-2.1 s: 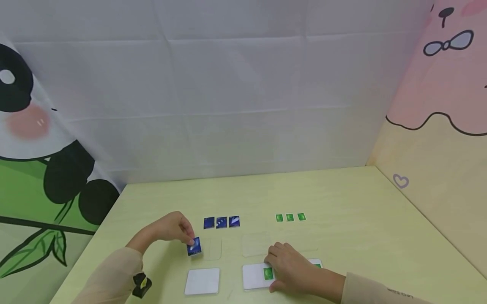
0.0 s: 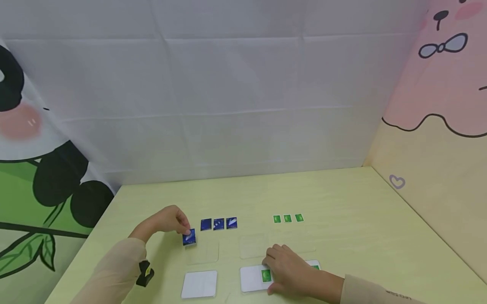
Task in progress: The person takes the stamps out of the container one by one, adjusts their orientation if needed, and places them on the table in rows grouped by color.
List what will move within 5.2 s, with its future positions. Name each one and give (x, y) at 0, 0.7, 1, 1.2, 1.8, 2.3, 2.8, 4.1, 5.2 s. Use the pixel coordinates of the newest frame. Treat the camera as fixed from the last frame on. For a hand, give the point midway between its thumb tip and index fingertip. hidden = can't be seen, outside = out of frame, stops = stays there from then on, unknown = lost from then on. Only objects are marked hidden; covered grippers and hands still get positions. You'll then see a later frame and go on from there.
blue stamp: (189, 237) (189, 233) (189, 232) (190, 232) (191, 229) (192, 228) stops
left hand: (183, 232) (184, 228) (185, 227) (185, 226) (187, 224) (187, 222) (188, 221) (187, 228) (188, 226)

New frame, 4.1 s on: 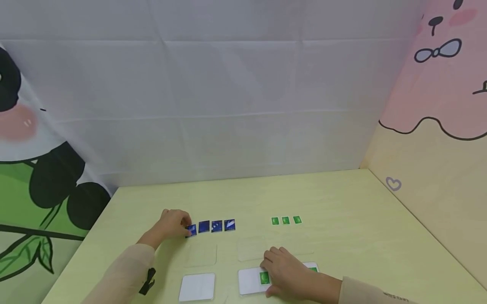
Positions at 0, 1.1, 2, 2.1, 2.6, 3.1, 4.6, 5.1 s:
left hand: (185, 230) (186, 228) (190, 233) (189, 233) (195, 235) (201, 238) (220, 248) (226, 251)

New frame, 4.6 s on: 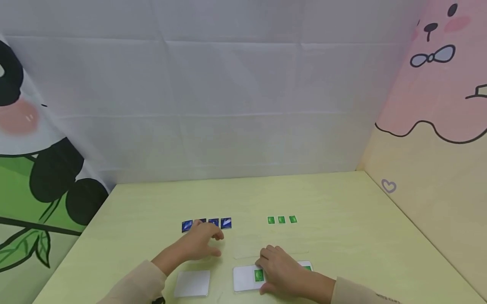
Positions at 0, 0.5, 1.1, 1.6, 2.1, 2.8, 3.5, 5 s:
left hand: (216, 246) (222, 249) (227, 251) (231, 257) (233, 260) (237, 266) (240, 270) (250, 271)

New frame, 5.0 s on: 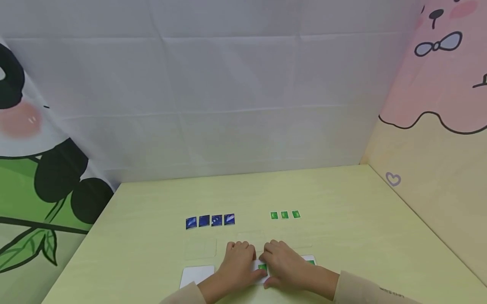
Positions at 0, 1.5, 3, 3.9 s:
green stamp: (263, 269) (254, 264) (252, 264) (251, 262)
left hand: (253, 267) (250, 264) (245, 260) (245, 257)

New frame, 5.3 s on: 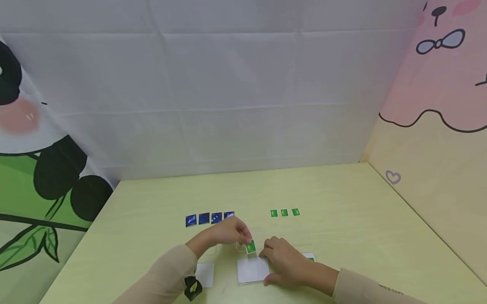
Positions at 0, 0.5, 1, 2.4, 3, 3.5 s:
green stamp: (250, 247) (251, 242) (251, 240) (255, 223) (256, 221) hidden
left hand: (245, 242) (245, 236) (245, 233) (249, 219) (250, 215) unknown

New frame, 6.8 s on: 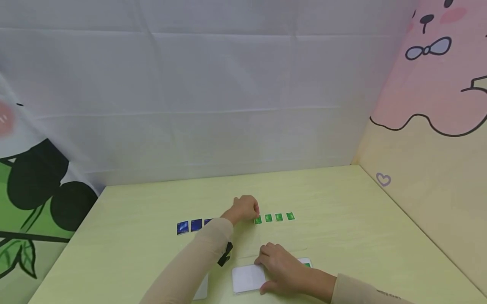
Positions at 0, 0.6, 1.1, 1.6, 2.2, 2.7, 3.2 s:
left hand: (251, 216) (252, 215) (250, 214) (247, 214) (243, 216) (242, 218) (240, 222)

